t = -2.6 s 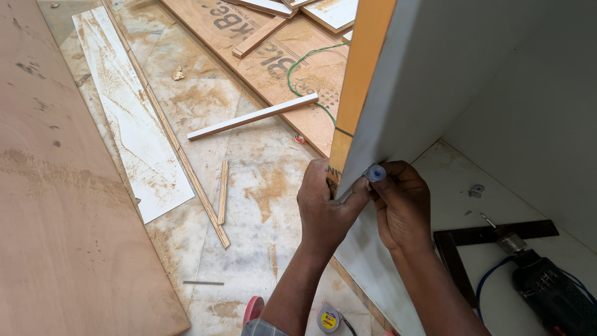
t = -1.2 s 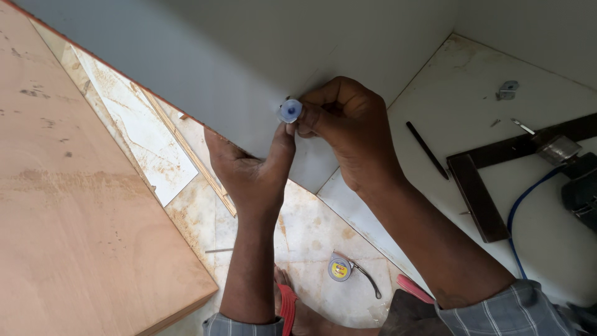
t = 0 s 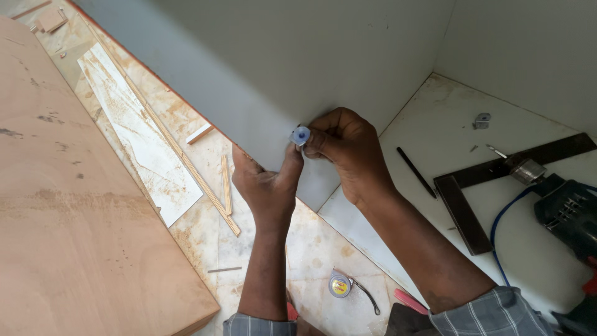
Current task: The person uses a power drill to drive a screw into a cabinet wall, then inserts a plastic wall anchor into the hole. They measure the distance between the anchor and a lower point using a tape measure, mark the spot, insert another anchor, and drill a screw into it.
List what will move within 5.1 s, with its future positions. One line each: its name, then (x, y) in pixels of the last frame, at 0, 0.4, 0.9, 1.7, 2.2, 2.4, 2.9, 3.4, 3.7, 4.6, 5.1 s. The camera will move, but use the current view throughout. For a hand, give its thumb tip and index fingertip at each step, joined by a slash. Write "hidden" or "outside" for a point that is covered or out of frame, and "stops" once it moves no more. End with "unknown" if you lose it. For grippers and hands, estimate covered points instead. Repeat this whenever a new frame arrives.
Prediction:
blue translucent shelf support bracket: (300, 135) (290, 131) (291, 131) (291, 134) (294, 135) (296, 133) (277, 126) (276, 130) (280, 132) (268, 125) hidden
dark power drill with blue cord: (573, 215) (573, 215) (573, 215) (573, 215) (573, 215) (573, 215) (573, 215) (573, 215) outside outside outside
left hand: (295, 143)/(267, 133) (287, 141)/(248, 128) (287, 144)/(250, 131) (286, 145)/(247, 135) (287, 144)/(244, 135) (286, 147)/(246, 135) (275, 151)/(277, 156) (276, 153)/(278, 158) (272, 154)/(274, 155) (269, 152)/(271, 151) unknown
right hand: (302, 131)/(314, 133) (381, 190)/(390, 184) outside (482, 137)/(482, 133) (469, 146)/(483, 140) (481, 133)/(484, 125) outside outside outside outside outside

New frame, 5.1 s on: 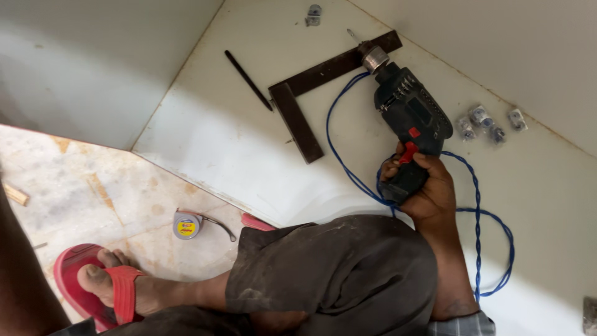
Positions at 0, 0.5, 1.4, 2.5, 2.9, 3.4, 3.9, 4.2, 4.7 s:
dark power drill with blue cord: (412, 111) (417, 109) (391, 113) (391, 113) (391, 113) (391, 113) (418, 118) (414, 120) (413, 104)
small metal screw: hidden hidden hidden (352, 32) (354, 32) (341, 22) (371, 37) (366, 45) (363, 43)
right hand: (416, 159)/(406, 139) (427, 149)/(412, 144) (364, 18)/(366, 13) (351, 27)/(353, 24) (356, 30)/(354, 27) (405, 66)/(410, 72) (410, 161)/(410, 169) (401, 167)/(394, 168) (401, 174)/(403, 159)

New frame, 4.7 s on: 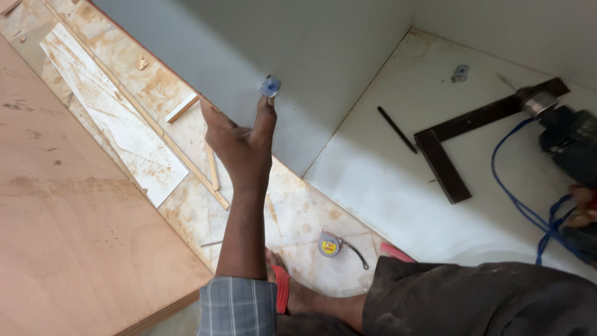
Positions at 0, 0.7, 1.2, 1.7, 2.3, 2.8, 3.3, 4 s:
dark power drill with blue cord: (576, 145) (479, 210) (444, 207) (442, 203) (439, 203) (440, 204) (437, 204) (433, 206)
small metal screw: (501, 77) (323, 88) (289, 89) (280, 89) (280, 89) (281, 89) (280, 88) hidden
right hand: (553, 232)/(560, 213) (483, 292)/(475, 252) (452, 285)/(437, 255) (449, 283)/(435, 253) (446, 281)/(432, 252) (449, 285)/(435, 251) (442, 288)/(435, 258) (431, 290)/(432, 258)

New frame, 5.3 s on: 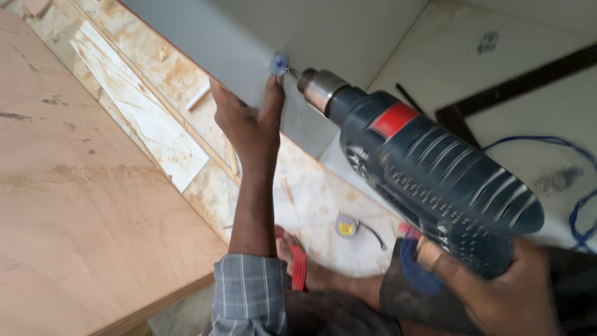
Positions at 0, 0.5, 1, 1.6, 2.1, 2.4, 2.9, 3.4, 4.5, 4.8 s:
blue translucent shelf support bracket: (279, 64) (259, 72) stops
dark power drill with blue cord: (432, 175) (502, 182) (429, 186) (420, 189) (425, 186) (422, 187) (418, 179) (418, 179) outside outside
left hand: (274, 78)/(242, 65) (250, 108)/(208, 105) (321, 154)/(337, 137) (286, 133)/(319, 123) (286, 132)/(318, 123) (286, 129)/(318, 123) (284, 125)/(318, 120) (285, 123)/(316, 116) (405, 167)/(407, 154) (451, 161)/(447, 156)
right hand: (432, 255)/(440, 221) (495, 257)/(491, 234) (457, 254)/(431, 233) (429, 252)/(414, 209) (440, 249)/(433, 207) (439, 249)/(424, 211) (431, 255)/(419, 214) (426, 255)/(415, 216) outside outside/(595, 217)

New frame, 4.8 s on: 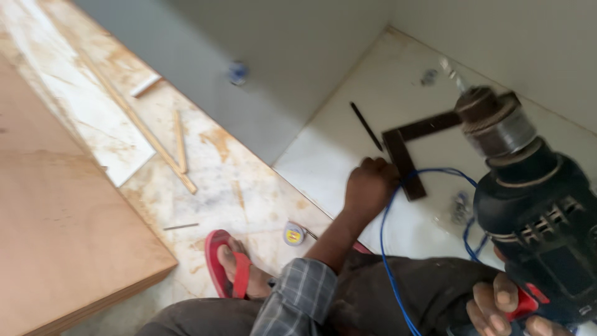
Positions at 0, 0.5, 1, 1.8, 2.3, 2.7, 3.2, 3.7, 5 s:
dark power drill with blue cord: (541, 233) (457, 220) (443, 213) (420, 222) (368, 212) (410, 201) (373, 206) (367, 194) (378, 185)
small metal screw: hidden (301, 137) (286, 132) (280, 141) (239, 102) (286, 99) (233, 84) (214, 79) (213, 77)
left hand: (394, 179)/(391, 174) (296, 142)/(300, 134) (275, 135)/(289, 125) (274, 133)/(280, 133) (232, 105)/(252, 100) (280, 104)/(297, 100) (231, 99)/(243, 88) (215, 93)/(226, 81) (215, 102)/(230, 88)
right hand: (523, 291)/(495, 238) (469, 260)/(451, 224) (465, 267)/(456, 235) (463, 252)/(415, 255) (369, 278)/(368, 242) (411, 264)/(408, 229) (364, 270)/(367, 238) (355, 261)/(363, 226) (365, 257)/(371, 226)

